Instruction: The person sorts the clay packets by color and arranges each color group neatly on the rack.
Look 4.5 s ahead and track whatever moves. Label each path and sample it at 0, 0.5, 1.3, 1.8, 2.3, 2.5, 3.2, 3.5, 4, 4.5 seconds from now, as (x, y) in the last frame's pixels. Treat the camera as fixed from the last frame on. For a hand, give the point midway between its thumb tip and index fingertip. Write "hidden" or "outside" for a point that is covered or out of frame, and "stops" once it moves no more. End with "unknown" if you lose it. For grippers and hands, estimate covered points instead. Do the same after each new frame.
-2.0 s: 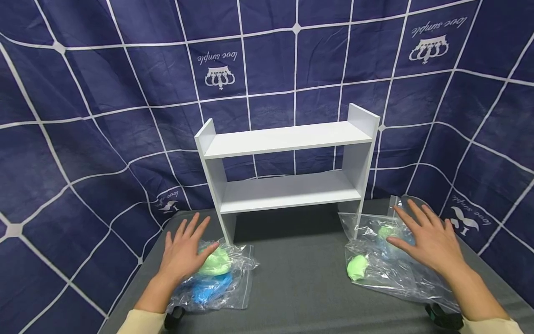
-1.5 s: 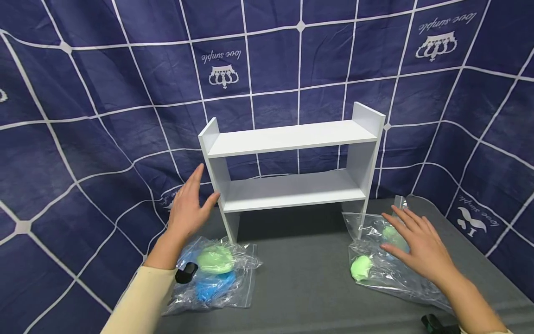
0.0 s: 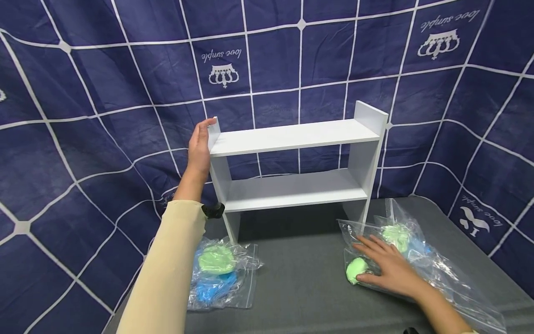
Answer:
bagged green clay lump: (357, 270) (356, 271) (357, 271) (353, 250) (348, 188) (343, 160) (325, 115) (324, 119) (322, 125) (320, 127)
right hand: (354, 265) (352, 272) (355, 274) (353, 251) (349, 191) (344, 162) (325, 113) (325, 116) (322, 121) (330, 109)

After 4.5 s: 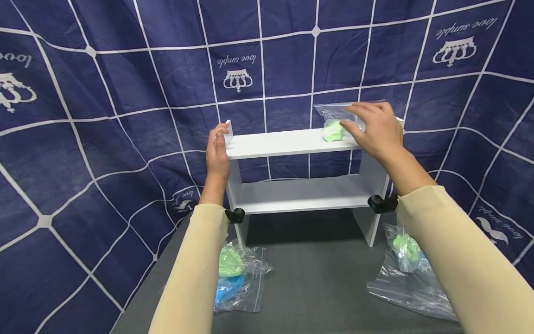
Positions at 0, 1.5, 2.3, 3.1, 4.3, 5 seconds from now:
bagged green clay lump: (406, 247) (406, 247) (406, 247) (400, 245) (403, 237) (384, 225)
right hand: (343, 114) (416, 188) (405, 241) (401, 247) (407, 240) (388, 226)

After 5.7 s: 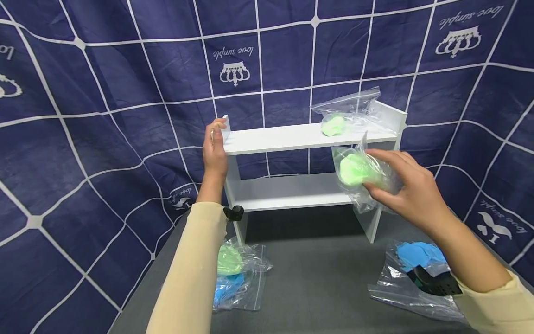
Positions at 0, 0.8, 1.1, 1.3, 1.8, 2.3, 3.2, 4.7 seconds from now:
bagged green clay lump: (357, 170) (311, 108) (309, 111) (312, 119) (312, 125) stops
right hand: (367, 170) (315, 101) (313, 100) (314, 106) (312, 110) (314, 98) (345, 141) (401, 147)

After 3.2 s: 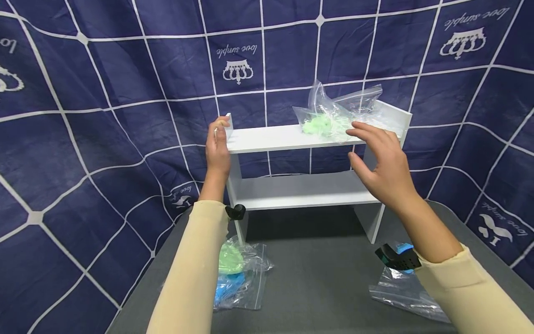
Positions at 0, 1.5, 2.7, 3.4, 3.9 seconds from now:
right hand: (350, 141) (405, 148) (404, 120) (402, 121) (400, 120)

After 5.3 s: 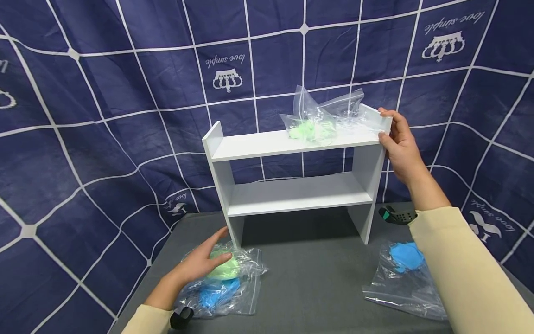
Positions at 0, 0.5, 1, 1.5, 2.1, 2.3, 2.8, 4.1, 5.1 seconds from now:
bagged flat green clay: (224, 266) (225, 267) (225, 266) (231, 262) (245, 234) (249, 207) (251, 147) (289, 130) (276, 136)
left hand: (224, 242) (226, 271) (225, 272) (232, 267) (246, 238) (249, 212) (253, 148) (284, 127) (271, 152)

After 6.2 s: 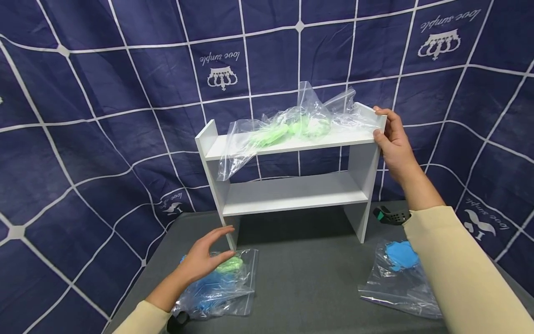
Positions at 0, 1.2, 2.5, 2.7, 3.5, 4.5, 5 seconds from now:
bagged oval green clay: (229, 264) (228, 263) (240, 247) (242, 241) (239, 168) (236, 118) (240, 127)
left hand: (230, 243) (227, 269) (238, 253) (239, 247) (234, 172) (225, 114) (232, 124)

